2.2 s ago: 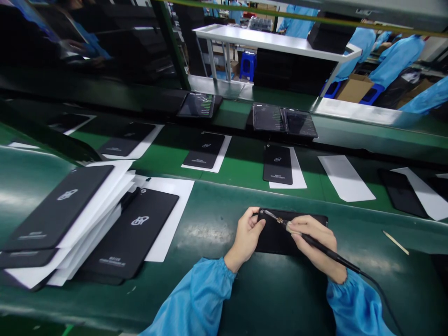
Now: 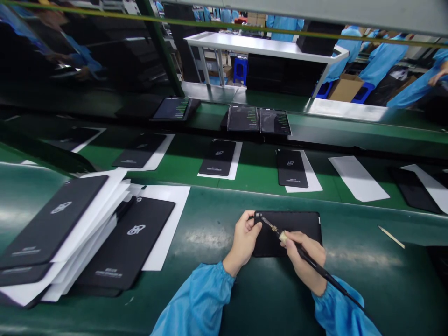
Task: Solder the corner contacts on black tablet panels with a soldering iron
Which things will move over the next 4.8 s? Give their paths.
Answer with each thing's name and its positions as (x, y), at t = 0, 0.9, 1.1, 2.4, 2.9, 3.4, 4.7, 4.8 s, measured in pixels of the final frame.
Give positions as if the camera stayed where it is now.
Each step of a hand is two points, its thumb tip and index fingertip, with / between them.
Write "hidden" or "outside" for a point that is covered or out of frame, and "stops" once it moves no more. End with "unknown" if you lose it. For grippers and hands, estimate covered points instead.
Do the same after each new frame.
soldering iron: (302, 253) (383, 187) (353, 182) hidden hidden (326, 218) (304, 243) (304, 243)
black tablet panel: (287, 234) (351, 170) (351, 168) hidden hidden (363, 178) stops
black tablet panel: (291, 168) (291, 168) (291, 168) hidden (159, 272) (227, 280) (283, 230) (282, 230)
right hand: (291, 241)/(286, 236) (376, 180)/(379, 174) (341, 179)/(345, 173) unknown

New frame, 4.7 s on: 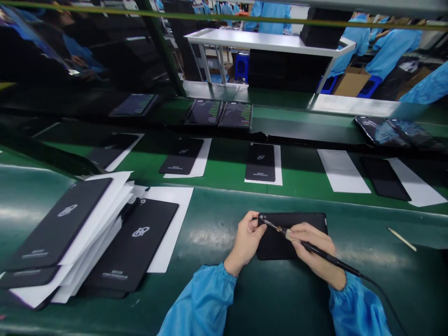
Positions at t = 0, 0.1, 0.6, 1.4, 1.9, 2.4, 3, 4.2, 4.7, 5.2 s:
soldering iron: (310, 246) (310, 247) (312, 238) (313, 241) (312, 240) (314, 253) (307, 258) (400, 186) (306, 181) (302, 182)
black tablet panel: (290, 237) (290, 238) (285, 243) (292, 245) (296, 244) (294, 240) (295, 238) (378, 174) (395, 187) (395, 187)
black tablet panel: (260, 161) (260, 161) (260, 161) (260, 161) (260, 161) (260, 161) (260, 161) (260, 161) (304, 163) (303, 163)
left hand: (270, 226)/(263, 220) (270, 226)/(263, 220) (270, 226)/(264, 221) (271, 227)/(264, 221) (271, 227)/(264, 222) (270, 226)/(263, 221) (271, 226)/(263, 222) (267, 217)/(269, 229) (266, 221)/(268, 230) (271, 224)/(268, 230)
right hand: (294, 242)/(287, 240) (296, 243)/(289, 240) (296, 234)/(289, 233) (294, 236)/(289, 234) (294, 235)/(288, 234) (298, 244)/(294, 238) (292, 246)/(288, 240) (391, 177)/(389, 176) (295, 180)/(301, 175) (292, 180)/(300, 176)

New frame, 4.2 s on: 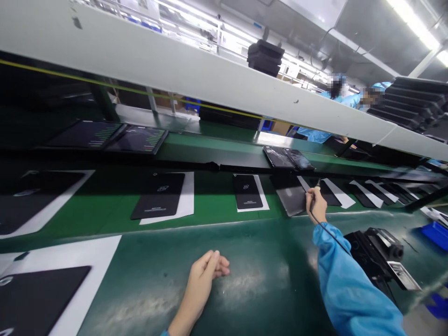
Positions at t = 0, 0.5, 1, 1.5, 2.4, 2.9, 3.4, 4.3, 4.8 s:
soldering iron: (314, 199) (257, 205) (254, 207) (266, 201) (288, 230) (288, 241) (266, 265) (261, 264) (260, 256)
black tablet panel: (246, 190) (248, 191) (251, 191) (256, 189) (250, 253) (242, 261) (241, 262) (238, 266) (238, 266)
left hand: (221, 250)/(225, 264) (221, 254)/(224, 266) (226, 257)/(225, 266) (202, 256)/(210, 236) (208, 250)/(206, 239) (222, 256)/(218, 249) (223, 257)/(216, 252) stops
right hand: (307, 194)/(307, 193) (248, 206)/(252, 201) (245, 207)/(252, 202) (259, 200)/(264, 194) (277, 222)/(275, 223) (278, 233)/(277, 219) (252, 266)/(247, 263) (246, 267)/(238, 264) (245, 259)/(239, 258)

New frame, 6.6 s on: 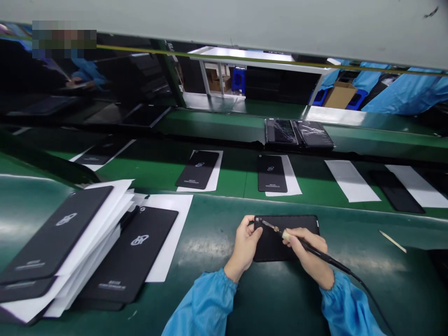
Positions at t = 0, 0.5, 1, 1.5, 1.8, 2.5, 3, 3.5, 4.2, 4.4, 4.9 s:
soldering iron: (308, 246) (304, 249) (313, 230) (378, 194) (329, 186) (291, 184) (346, 180) (326, 221) (329, 226) (331, 227) (327, 224)
black tablet panel: (284, 239) (286, 238) (292, 240) (356, 184) (384, 182) stops
black tablet panel: (272, 174) (272, 174) (272, 174) (272, 174) (272, 174) (292, 171) (332, 166) (292, 261) (290, 268) (288, 254) (285, 254)
right hand: (291, 238)/(286, 235) (290, 242)/(284, 239) (303, 221)/(296, 217) (370, 185)/(366, 183) (327, 181)/(321, 174) (283, 186)/(288, 180) (342, 173)/(336, 170) (315, 213)/(311, 216) (318, 219)/(315, 205) (317, 218)/(314, 209) (319, 217)/(310, 213)

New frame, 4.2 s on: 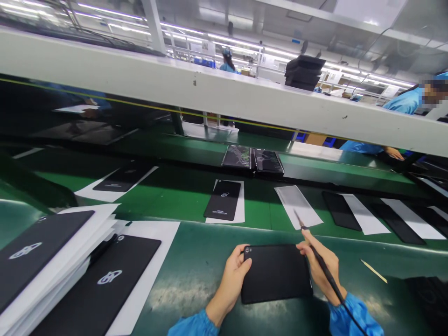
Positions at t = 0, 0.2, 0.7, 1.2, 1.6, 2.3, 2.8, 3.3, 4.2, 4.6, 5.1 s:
soldering iron: (316, 254) (318, 255) (315, 252) (304, 273) (300, 283) (295, 277) (294, 267) (299, 268) (299, 281) (296, 280) (296, 295)
black tablet panel: (277, 273) (276, 273) (274, 272) (271, 268) (271, 265) (274, 264) stops
right hand: (305, 247)/(302, 233) (304, 246)/(302, 236) (307, 245)/(299, 241) (290, 270)/(288, 267) (285, 280)/(281, 277) (280, 275)/(275, 272) (281, 267)/(275, 265) (283, 267)/(279, 263) (286, 272)/(282, 271) (282, 272)/(278, 270) (285, 286)/(282, 278)

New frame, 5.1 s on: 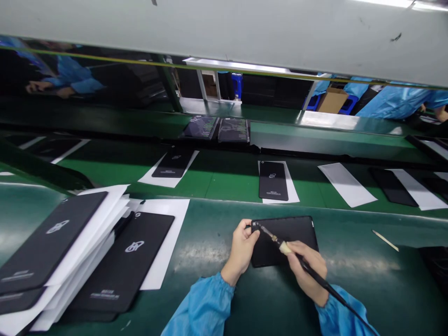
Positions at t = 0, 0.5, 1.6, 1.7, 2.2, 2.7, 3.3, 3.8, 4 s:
soldering iron: (302, 262) (325, 221) (295, 189) (307, 190) (354, 205) (321, 222) (324, 236) (303, 251) (300, 252)
black tablet panel: (283, 241) (306, 226) (361, 189) stops
black tablet panel: (273, 180) (273, 180) (290, 176) (299, 173) (307, 206) (293, 250) (284, 244) (277, 242) (277, 241)
left hand: (265, 230)/(257, 226) (265, 227)/(261, 223) (258, 228)/(262, 223) (257, 228)/(261, 223) (247, 222)/(243, 213) (260, 228)/(257, 225) (264, 230)/(257, 225) stops
right hand: (292, 254)/(289, 247) (318, 211)/(309, 211) (283, 190)/(288, 185) (298, 187)/(300, 182) (340, 198)/(336, 194) (312, 216)/(305, 214) (312, 228)/(308, 223) (290, 249)/(286, 245) (287, 251)/(283, 246)

